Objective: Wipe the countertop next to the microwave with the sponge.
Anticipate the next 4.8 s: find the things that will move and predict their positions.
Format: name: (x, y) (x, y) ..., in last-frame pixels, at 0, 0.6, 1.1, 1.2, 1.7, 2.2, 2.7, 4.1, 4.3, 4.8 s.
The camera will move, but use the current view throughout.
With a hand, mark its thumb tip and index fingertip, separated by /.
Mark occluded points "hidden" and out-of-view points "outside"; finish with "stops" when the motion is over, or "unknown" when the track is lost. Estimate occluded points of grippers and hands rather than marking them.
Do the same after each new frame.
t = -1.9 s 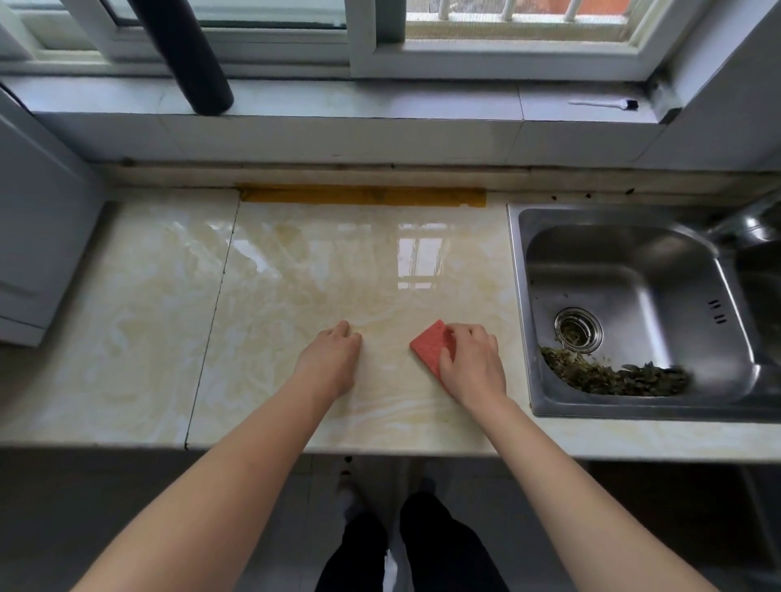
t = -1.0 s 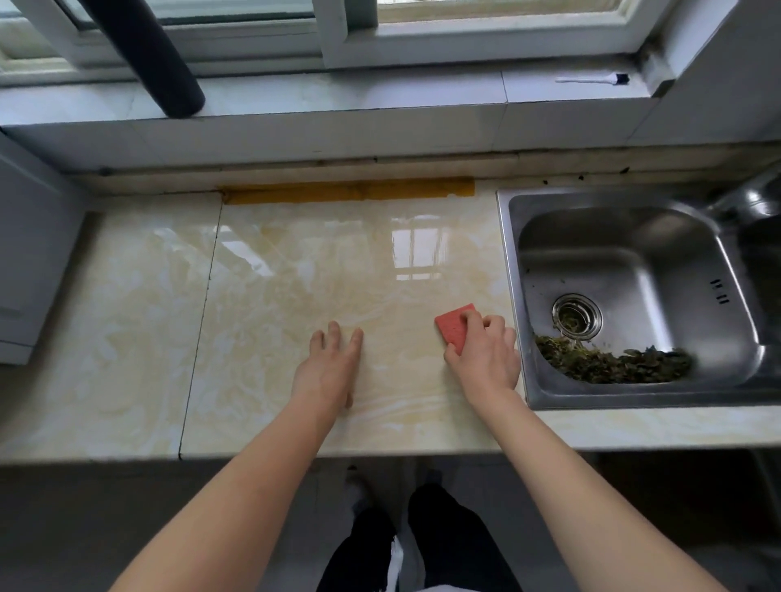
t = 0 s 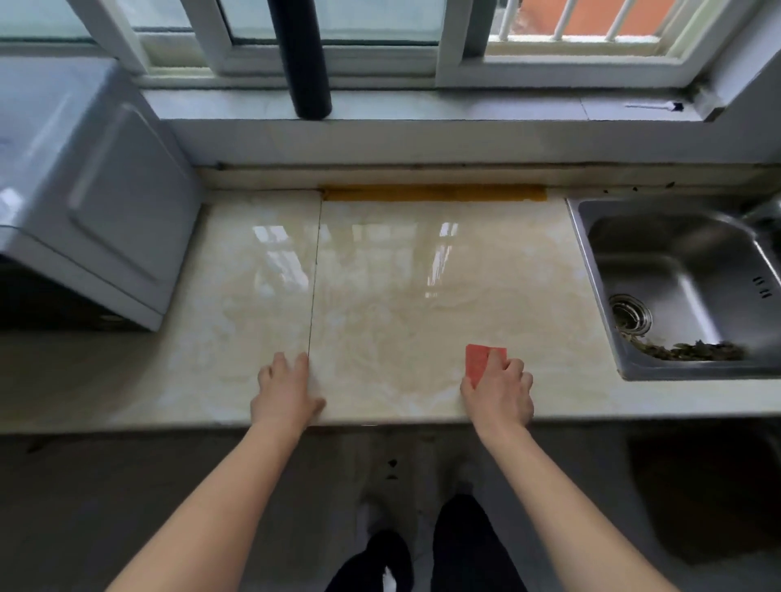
red sponge: (486, 364) (440, 353) (349, 346) (322, 349) (242, 364) (203, 381) (255, 325) (509, 289) (535, 294) (552, 300)
left hand: (322, 396)/(304, 355) (315, 406)/(302, 360) (230, 418)/(240, 398) (224, 420)/(236, 399) (163, 405)/(172, 392) (171, 396)/(162, 379) (228, 363)/(217, 339) (430, 326)/(446, 278) (428, 324)/(445, 280) (433, 327)/(442, 286)
right hand: (466, 375)/(495, 357) (422, 365)/(449, 343) (335, 361)/(358, 333) (310, 367)/(330, 339) (234, 386)/(249, 353) (205, 406)/(207, 370) (256, 346)/(263, 314) (501, 305)/(522, 282) (523, 309)/(547, 287) (535, 308)/(562, 296)

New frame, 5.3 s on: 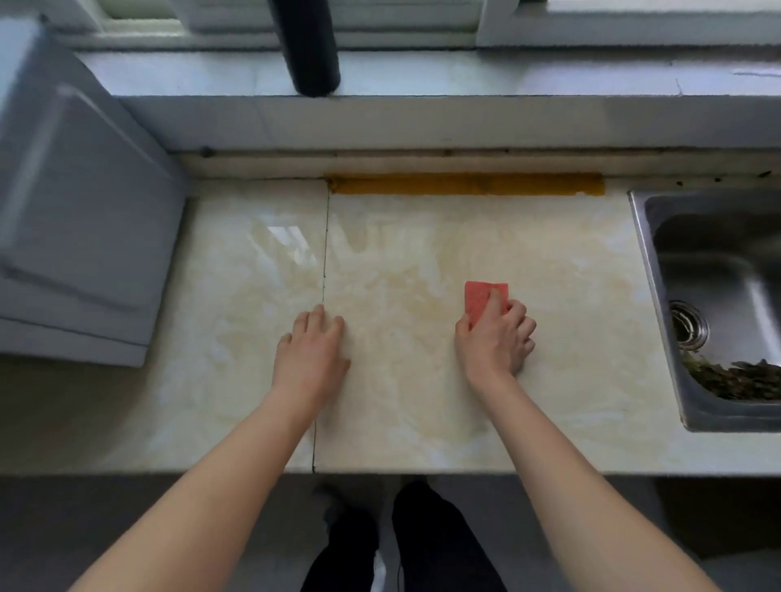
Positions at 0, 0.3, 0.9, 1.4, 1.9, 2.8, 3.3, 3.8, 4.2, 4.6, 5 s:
red sponge: (486, 302) (396, 301) (285, 314) (201, 358) (261, 319) (434, 271) (540, 260) (582, 240) (490, 235) (543, 242) (477, 228)
left hand: (345, 358)/(338, 319) (279, 372)/(266, 350) (205, 404)/(204, 389) (177, 415)/(170, 404) (244, 365)/(238, 333) (389, 346)/(383, 293) (450, 338)/(446, 265) (446, 333)/(446, 262) (446, 333)/(446, 262) (384, 288)/(352, 235) (323, 324)/(290, 264)
right hand: (467, 318)/(495, 297) (381, 320)/(406, 292) (277, 338)/(293, 304) (199, 383)/(208, 341) (258, 340)/(271, 302) (426, 290)/(446, 260) (526, 274)/(555, 252) (564, 250)/(591, 237) (478, 249)/(499, 224) (528, 252)/(553, 241) (461, 240)/(484, 228)

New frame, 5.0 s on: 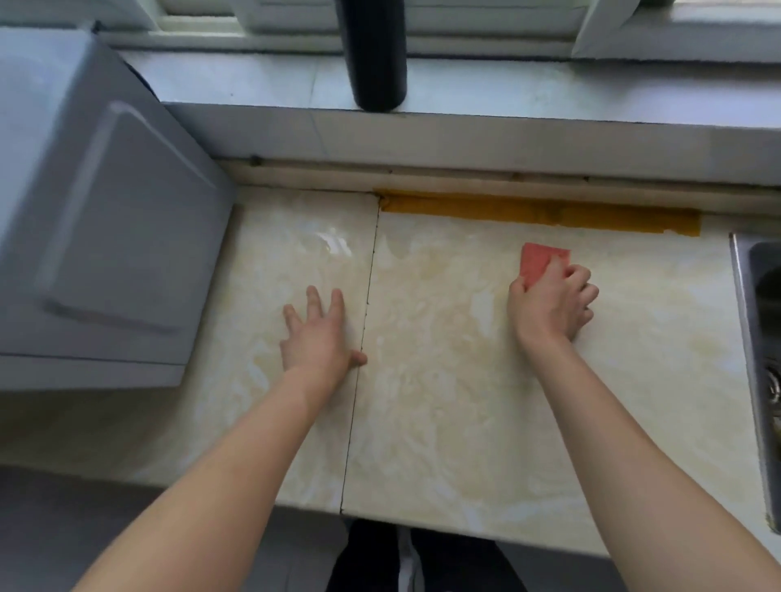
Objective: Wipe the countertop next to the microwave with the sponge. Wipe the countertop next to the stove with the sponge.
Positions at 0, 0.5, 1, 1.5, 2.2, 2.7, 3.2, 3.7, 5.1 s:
red sponge: (543, 265) (395, 252) (407, 266) (330, 260) (289, 341) (287, 408) (277, 469) (271, 567) outside
left hand: (363, 353)/(333, 287) (357, 359)/(332, 288) (308, 370)/(275, 308) (271, 386)/(265, 327) (257, 389)/(248, 370) (242, 435)/(249, 404) (207, 506)/(212, 469) (197, 520)/(199, 479) outside
right hand: (523, 277)/(551, 266) (382, 272)/(402, 245) (392, 281)/(420, 253) (323, 280)/(337, 248) (294, 369)/(294, 327) (293, 435)/(291, 389) (277, 507)/(284, 451) outside/(279, 539) outside

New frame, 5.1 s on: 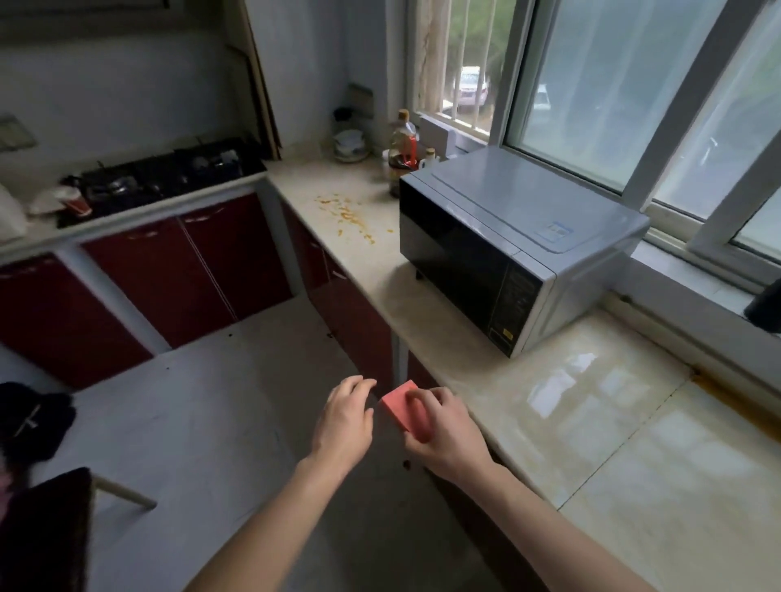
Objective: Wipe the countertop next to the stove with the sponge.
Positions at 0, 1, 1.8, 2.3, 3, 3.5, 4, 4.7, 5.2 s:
red sponge: (406, 406) (253, 321) (243, 229) (236, 186) (281, 158) (313, 161) (307, 167) (298, 189) (291, 196)
left hand: (367, 407)/(372, 378) (214, 343)/(214, 321) (206, 240)/(206, 225) (209, 194)/(214, 182) (253, 159)/(260, 152) (291, 159)/(300, 153) (292, 166)/(303, 159) (291, 188)/(308, 181) (290, 184)/(307, 179)
right hand: (404, 433)/(409, 390) (257, 341)/(260, 312) (242, 242)/(247, 223) (232, 198)/(241, 183) (276, 164)/(287, 155) (304, 166)/(319, 160) (302, 175)/(314, 166) (293, 196)/(302, 186) (287, 202)/(294, 193)

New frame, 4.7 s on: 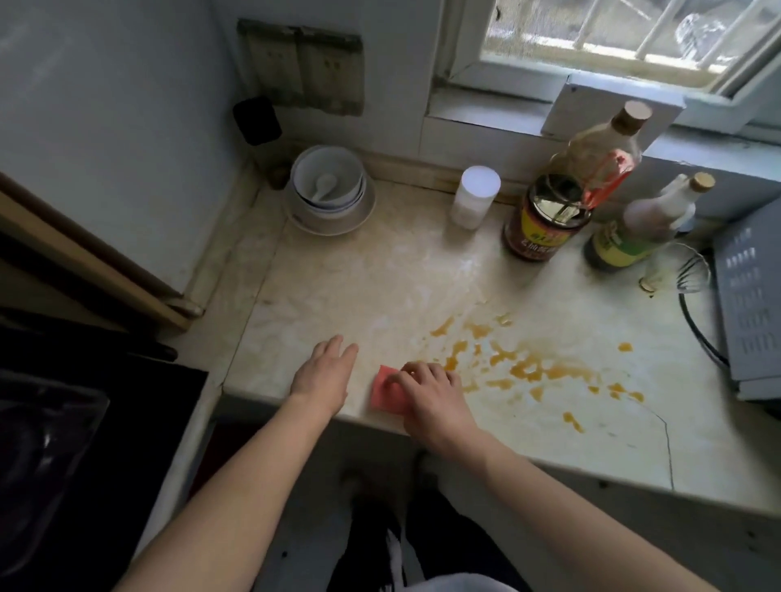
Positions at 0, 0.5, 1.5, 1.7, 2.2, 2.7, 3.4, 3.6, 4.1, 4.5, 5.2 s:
red sponge: (392, 391) (382, 409) (388, 333) (387, 316) (391, 272) (391, 272) (392, 276) (399, 250) (398, 269) (410, 335) (427, 396)
left hand: (342, 384)/(353, 338) (335, 380)/(352, 338) (339, 367)/(358, 308) (338, 363)/(356, 309) (337, 356)/(358, 308) (361, 335)/(357, 303) (358, 300)/(364, 271) (356, 297)/(364, 270) (355, 305)/(362, 262) (369, 317)/(372, 287) (401, 372)/(411, 326)
right hand: (411, 419)/(390, 376) (397, 434)/(380, 397) (410, 351)/(389, 328) (407, 331)/(391, 312) (410, 286)/(395, 264) (410, 288)/(394, 265) (407, 291)/(397, 273) (411, 263)/(403, 246) (412, 283)/(405, 267) (423, 349)/(415, 334) (444, 427)/(433, 394)

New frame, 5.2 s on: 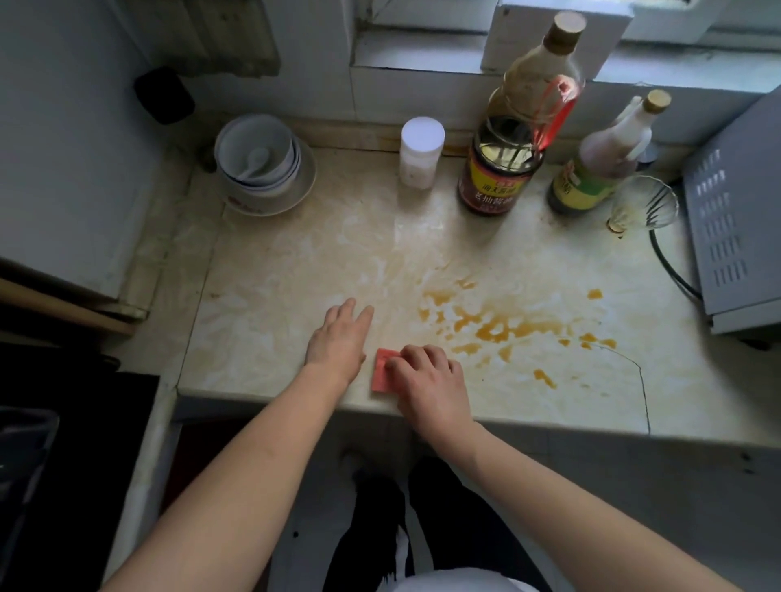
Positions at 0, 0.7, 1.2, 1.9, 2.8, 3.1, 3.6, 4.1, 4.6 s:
red sponge: (390, 371) (403, 346) (417, 289) (413, 223) (413, 317) (415, 347) (418, 375) (426, 388) (450, 372)
left hand: (362, 350)/(366, 300) (359, 330)/(371, 280) (358, 318)/(380, 250) (356, 320)/(382, 245) (352, 351)/(355, 335) (368, 362)/(365, 343) (367, 373)/(373, 350) (404, 352)/(410, 328) (409, 327)/(425, 283)
right hand: (410, 400)/(396, 368) (418, 361)/(410, 338) (430, 298)/(422, 283) (430, 237)/(419, 218) (429, 332)/(419, 312) (431, 368)/(419, 341) (425, 402)/(422, 373) (434, 424)/(433, 384) (464, 391)/(456, 365)

